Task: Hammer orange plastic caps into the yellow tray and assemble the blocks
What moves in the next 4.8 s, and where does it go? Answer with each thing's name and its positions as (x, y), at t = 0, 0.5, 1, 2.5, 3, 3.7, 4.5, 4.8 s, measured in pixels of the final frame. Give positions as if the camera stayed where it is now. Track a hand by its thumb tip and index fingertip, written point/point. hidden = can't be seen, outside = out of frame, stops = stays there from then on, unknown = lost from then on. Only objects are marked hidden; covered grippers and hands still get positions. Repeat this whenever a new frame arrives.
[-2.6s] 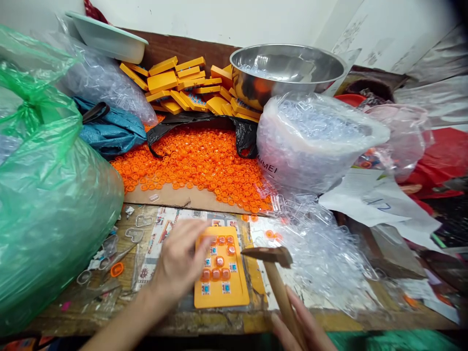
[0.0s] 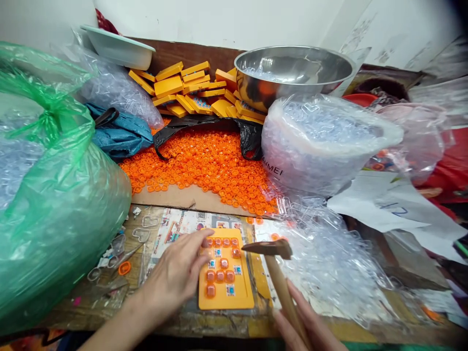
wooden-handled hammer: hidden hidden (279, 282) (274, 273) stops
yellow switch tray: (224, 268) (224, 268) (224, 268) (224, 268) (224, 268) (222, 268) (215, 254) (218, 260)
short clear plastic cap: hidden (211, 262) (213, 263) (218, 261) (213, 261) (206, 255) (198, 249) (203, 254)
left hand: (199, 245)/(207, 227) (201, 261)/(214, 237) (202, 260)/(213, 234) (215, 261)/(225, 235) (209, 242)/(208, 228) (209, 242)/(208, 225) (213, 253)/(204, 232) (213, 267)/(204, 236)

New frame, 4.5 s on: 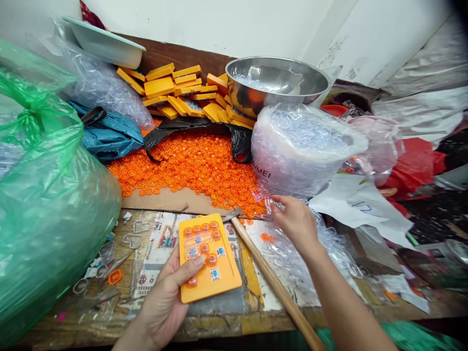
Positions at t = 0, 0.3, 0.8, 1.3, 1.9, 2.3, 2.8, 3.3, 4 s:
yellow switch tray: (208, 256) (212, 262) (203, 267) (212, 266) (210, 266) (202, 261) (193, 263) (182, 266) (199, 274)
long clear plastic cap: hidden hidden (274, 201) (227, 290) (217, 296) (211, 291) (205, 295) (198, 301) (209, 301)
short clear plastic cap: (192, 253) (197, 257) (189, 265) (198, 260) (195, 265) (189, 267) (178, 269) (163, 273) hidden
left hand: (207, 256)/(197, 235) (208, 269)/(197, 239) (201, 287)/(189, 244) (208, 275)/(200, 245) (219, 300)/(199, 244) (215, 287)/(196, 250) unknown
right hand: (265, 203)/(266, 200) (265, 207)/(269, 201) (277, 198)/(281, 195) (258, 295)/(239, 284) (242, 316)/(222, 301) (233, 317)/(217, 297) unknown

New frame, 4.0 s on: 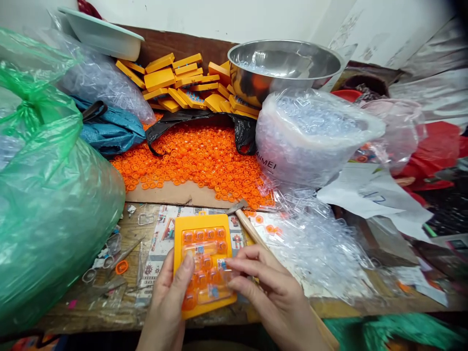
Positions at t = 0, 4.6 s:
left hand: (197, 252)/(193, 237) (186, 233)/(185, 222)
right hand: (232, 275)/(226, 265) (264, 247)/(262, 236)

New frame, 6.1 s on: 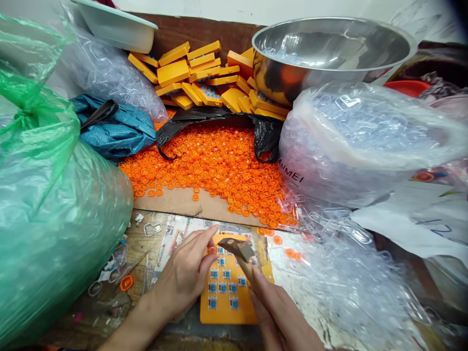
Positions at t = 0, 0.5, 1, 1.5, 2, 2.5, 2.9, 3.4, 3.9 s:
wooden-handled hammer: hidden (276, 277) (271, 277) (266, 277) (285, 278) (284, 285) (283, 286) (298, 281) (293, 285)
orange plastic cap: hidden hidden (207, 222) (221, 251) stops
left hand: (209, 250)/(218, 228) (198, 207)/(202, 204) (208, 223)/(216, 214) (219, 251)/(222, 224) (198, 194)/(203, 195) (229, 246)/(235, 224) (232, 252)/(237, 228) (232, 214)/(236, 212) (230, 224)/(236, 222)

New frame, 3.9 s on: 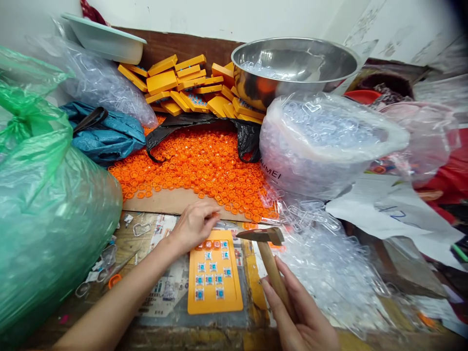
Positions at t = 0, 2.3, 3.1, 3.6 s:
wooden-handled hammer: (272, 270) (253, 277) (270, 236) (266, 264)
orange plastic cap: (217, 214) hidden (225, 243) (225, 243)
left hand: (216, 219)/(222, 217) (221, 254)/(228, 233) (206, 264)/(217, 259) (223, 307)/(230, 294)
right hand: (268, 286)/(272, 262) (268, 303)/(257, 272) (268, 245)/(270, 219) (251, 269)/(264, 243)

